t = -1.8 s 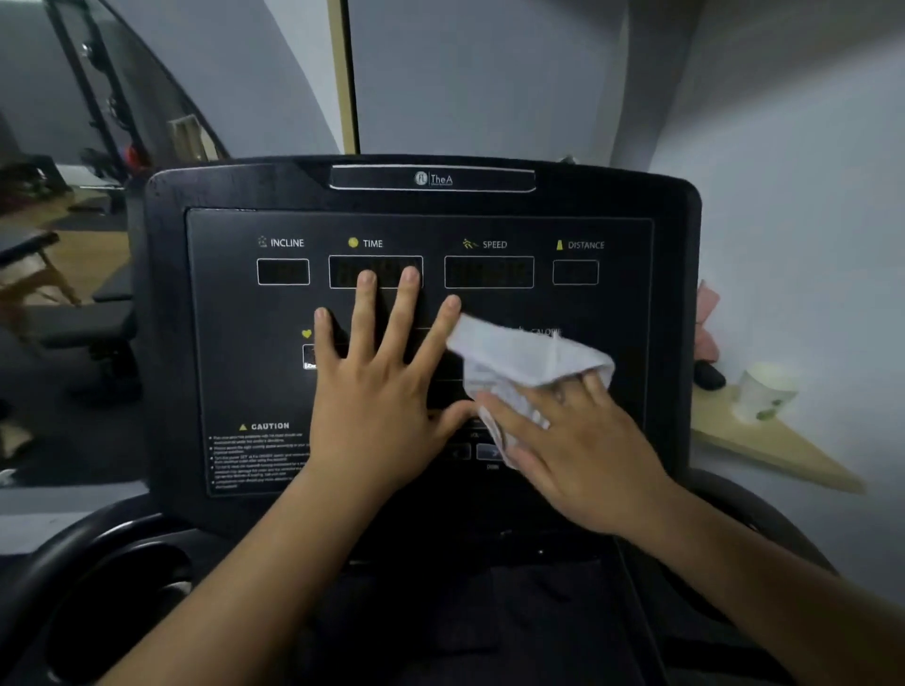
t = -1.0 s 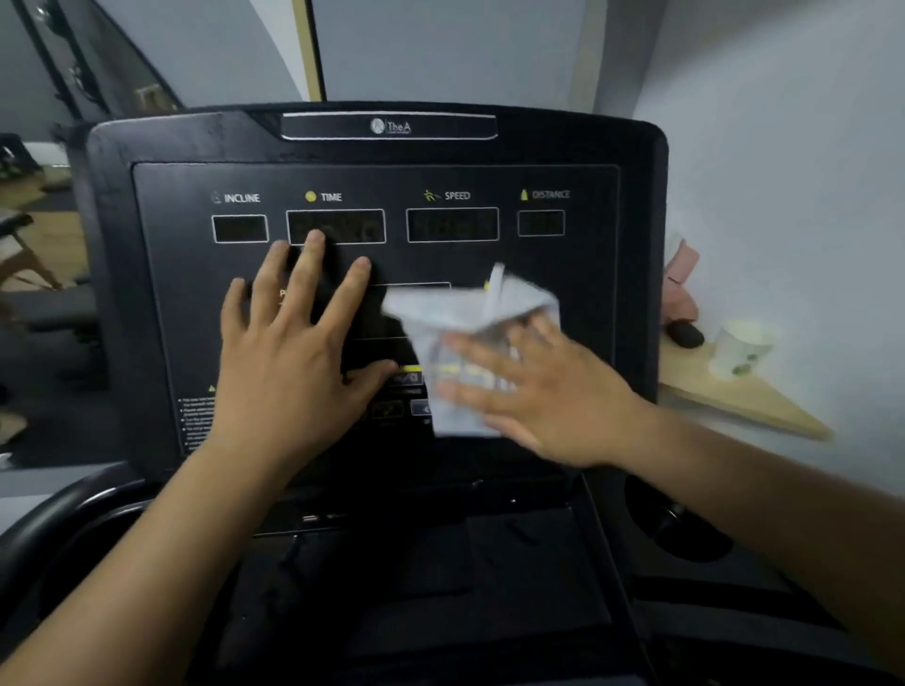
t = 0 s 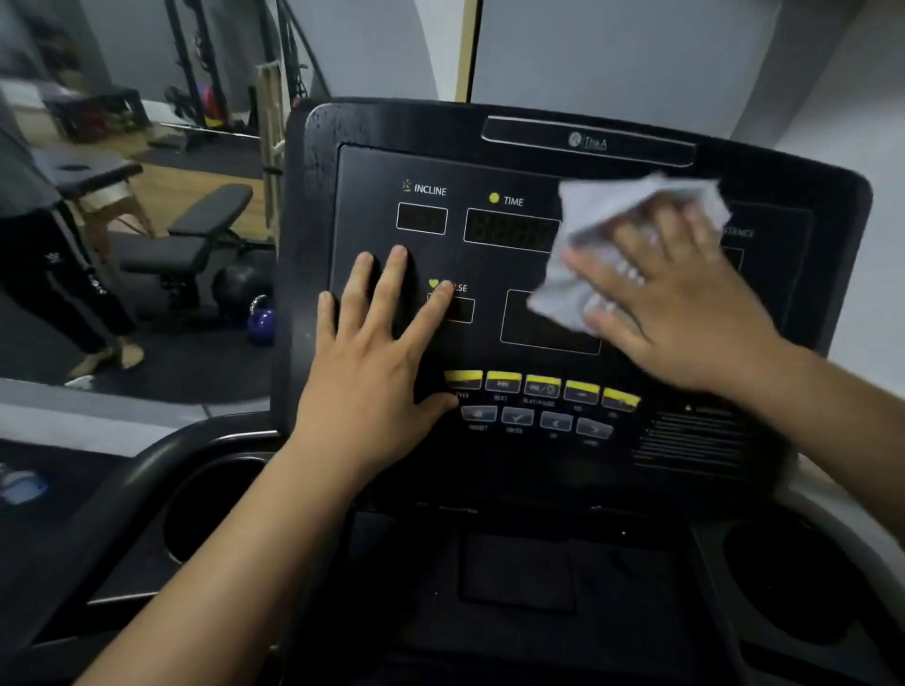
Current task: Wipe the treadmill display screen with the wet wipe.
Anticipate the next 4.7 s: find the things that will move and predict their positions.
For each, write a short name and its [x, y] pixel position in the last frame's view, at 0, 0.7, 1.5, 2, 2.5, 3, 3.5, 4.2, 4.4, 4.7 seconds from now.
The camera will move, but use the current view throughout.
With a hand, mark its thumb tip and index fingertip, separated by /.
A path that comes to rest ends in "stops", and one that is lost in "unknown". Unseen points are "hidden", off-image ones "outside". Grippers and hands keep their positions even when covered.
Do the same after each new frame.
white wet wipe: [619, 248] [446, 368] [375, 386] [471, 414] [711, 306] [816, 235] [794, 239] [510, 292] [439, 158] [334, 341]
left hand: [455, 401]/[443, 280] [335, 382]/[315, 307] [283, 331]/[301, 275] [342, 312]/[351, 272] [420, 315]/[408, 270] [585, 427]/[627, 299] [575, 425]/[603, 308] [388, 376]/[391, 313] [339, 388]/[368, 337] [246, 386]/[279, 352]
right hand: [589, 299]/[571, 241] [461, 427]/[416, 397] [382, 450]/[344, 426] [490, 460]/[446, 439] [700, 349]/[663, 299] [771, 281]/[772, 215] [741, 266]/[762, 200] [528, 353]/[486, 315] [432, 224]/[397, 176] [374, 399]/[319, 375]

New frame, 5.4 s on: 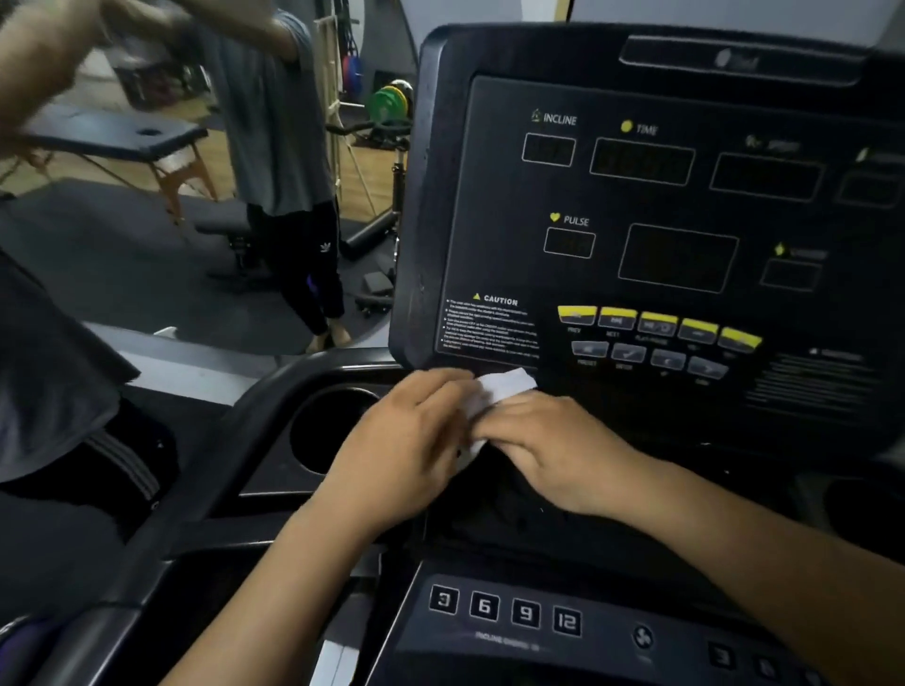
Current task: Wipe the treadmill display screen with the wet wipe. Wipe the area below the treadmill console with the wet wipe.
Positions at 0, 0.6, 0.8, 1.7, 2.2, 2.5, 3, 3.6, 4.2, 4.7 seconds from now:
white wet wipe: [488, 403] [527, 457] [501, 492] [509, 479] [493, 472] [504, 497] [511, 477] [519, 501] [491, 492] [505, 500]
left hand: [470, 418]/[482, 395] [500, 392]/[497, 404] [456, 438]/[449, 417] [620, 544]/[569, 485] [599, 537]/[522, 453] [610, 587]/[559, 490] [621, 539]/[563, 470] [591, 555]/[585, 517] [603, 540]/[523, 471] [595, 565]/[557, 494]
right hand: [491, 436]/[462, 441] [554, 437]/[557, 392] [544, 462]/[531, 464] [685, 556]/[652, 493] [676, 553]/[644, 489] [660, 556]/[639, 508] [673, 554]/[681, 482] [666, 550]/[678, 482] [668, 562]/[671, 488] [662, 553]/[674, 488]

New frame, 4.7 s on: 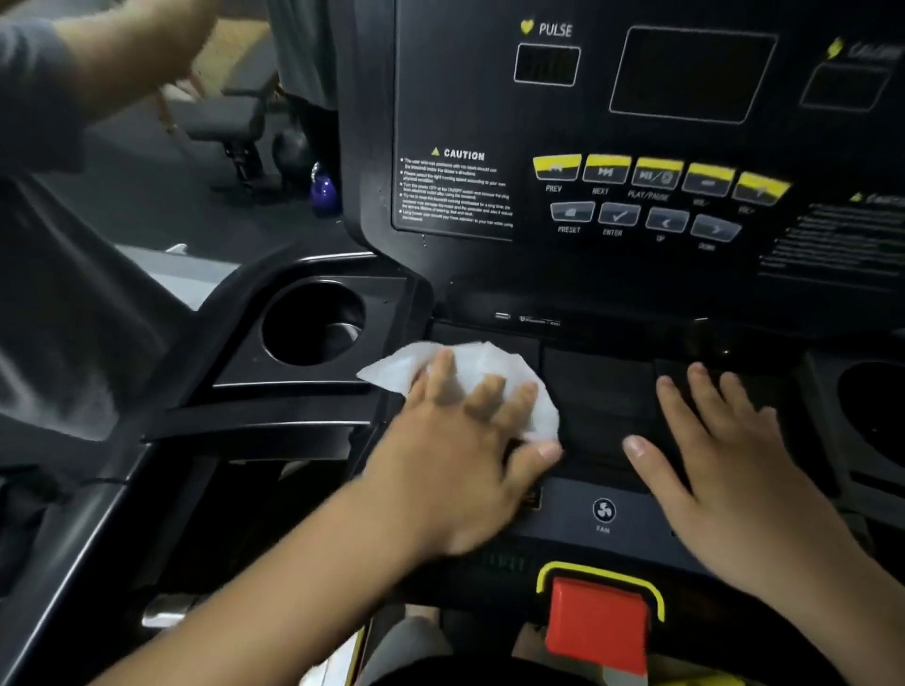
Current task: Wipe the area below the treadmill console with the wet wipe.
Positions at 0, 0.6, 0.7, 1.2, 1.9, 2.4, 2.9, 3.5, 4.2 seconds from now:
white wet wipe: [470, 382] [475, 393] [457, 391] [463, 368] [522, 363] [609, 406] [715, 410] [760, 404] [765, 393]
left hand: [556, 441]/[531, 377] [549, 461]/[517, 396] [566, 472]/[515, 390] [547, 443]/[497, 361] [553, 433]/[545, 392] [707, 512]/[631, 405] [856, 572]/[774, 463] [859, 550]/[814, 427] [889, 539]/[810, 404]
right hand: [633, 430]/[662, 369] [646, 437]/[661, 367] [644, 437]/[662, 368] [650, 438]/[660, 368] [635, 428]/[666, 369] [698, 438]/[665, 374] [752, 412]/[718, 368] outside/[837, 446] outside/[871, 388]

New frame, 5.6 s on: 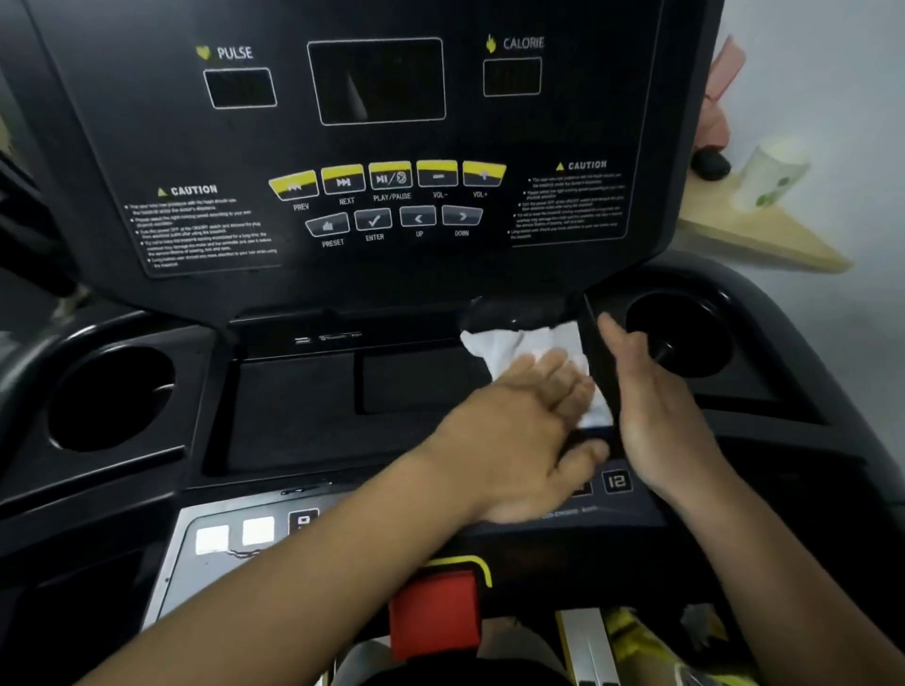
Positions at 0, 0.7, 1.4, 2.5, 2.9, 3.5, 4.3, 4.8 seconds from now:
white wet wipe: [542, 368] [493, 389] [462, 380] [503, 366] [526, 401] [528, 386] [416, 410] [278, 391]
left hand: [605, 446]/[586, 378] [564, 473]/[568, 423] [544, 457]/[532, 377] [502, 402]/[506, 381] [570, 456]/[558, 411] [615, 441]/[597, 380] [483, 495]/[450, 405] [364, 448]/[312, 365]
right hand: [623, 332]/[597, 312] [545, 404]/[528, 350] [556, 412]/[530, 359] [580, 395]/[553, 343] [592, 392]/[559, 337] [584, 394]/[555, 339] [584, 392]/[552, 338] [521, 427]/[505, 368]

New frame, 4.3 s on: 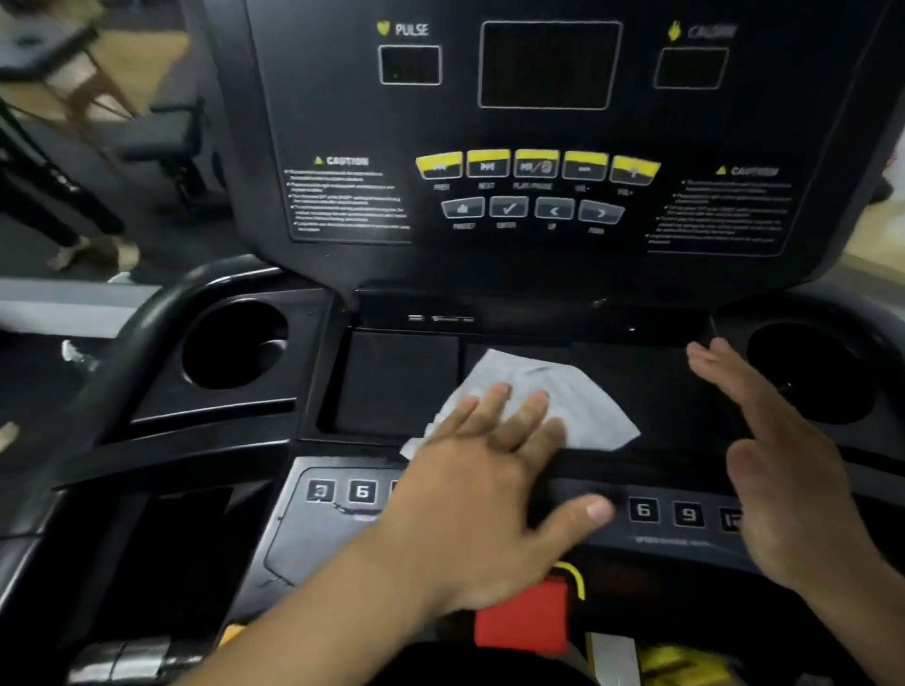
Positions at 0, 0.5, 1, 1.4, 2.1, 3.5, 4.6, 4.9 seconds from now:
white wet wipe: [526, 405] [394, 363] [469, 386] [469, 383] [494, 385] [451, 387] [383, 352] [407, 352]
left hand: [597, 505]/[556, 405] [477, 433]/[421, 342] [587, 470]/[492, 365] [584, 455]/[490, 360] [455, 401]/[490, 390] [475, 473]/[450, 411] [382, 408]/[380, 336] [413, 415]/[420, 351]
right hand: [726, 418]/[686, 353] [639, 441]/[619, 377] [637, 429]/[626, 368] [633, 425]/[623, 368] [503, 409]/[489, 391] [423, 509]/[467, 451] [339, 429]/[397, 357] [369, 415]/[415, 345]

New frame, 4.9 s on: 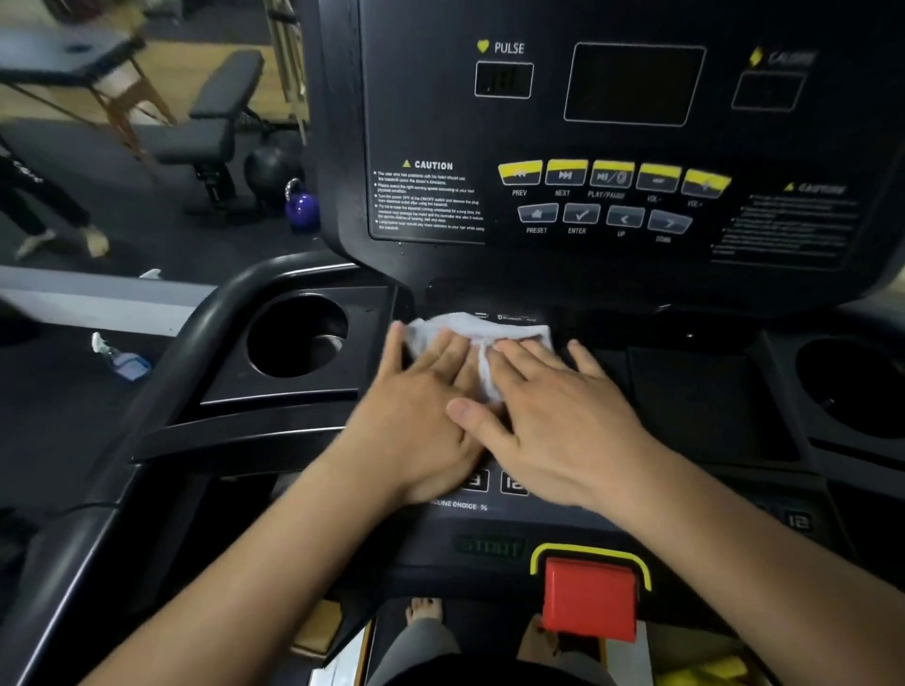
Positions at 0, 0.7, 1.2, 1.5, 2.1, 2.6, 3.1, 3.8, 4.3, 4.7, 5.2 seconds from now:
white wet wipe: [478, 347] [436, 335] [430, 361] [423, 336] [437, 388] [460, 361] [481, 337] [547, 357] [574, 373] [588, 366] [625, 384]
left hand: [489, 405]/[483, 348] [429, 395]/[420, 372] [440, 433]/[416, 408] [441, 398]/[439, 331] [440, 465]/[413, 424] [467, 430]/[455, 371] [495, 408]/[481, 334] [580, 436]/[561, 353] [612, 458]/[584, 374] [645, 446]/[628, 366] [673, 486]/[643, 387]
right hand: [451, 402]/[479, 342] [392, 383]/[424, 336] [401, 434]/[416, 361] [393, 391]/[414, 336] [423, 466]/[429, 392] [446, 429]/[456, 367] [455, 391]/[474, 342] [545, 410]/[548, 356] [591, 431]/[577, 367] [633, 410]/[606, 360] [669, 434]/[655, 373]

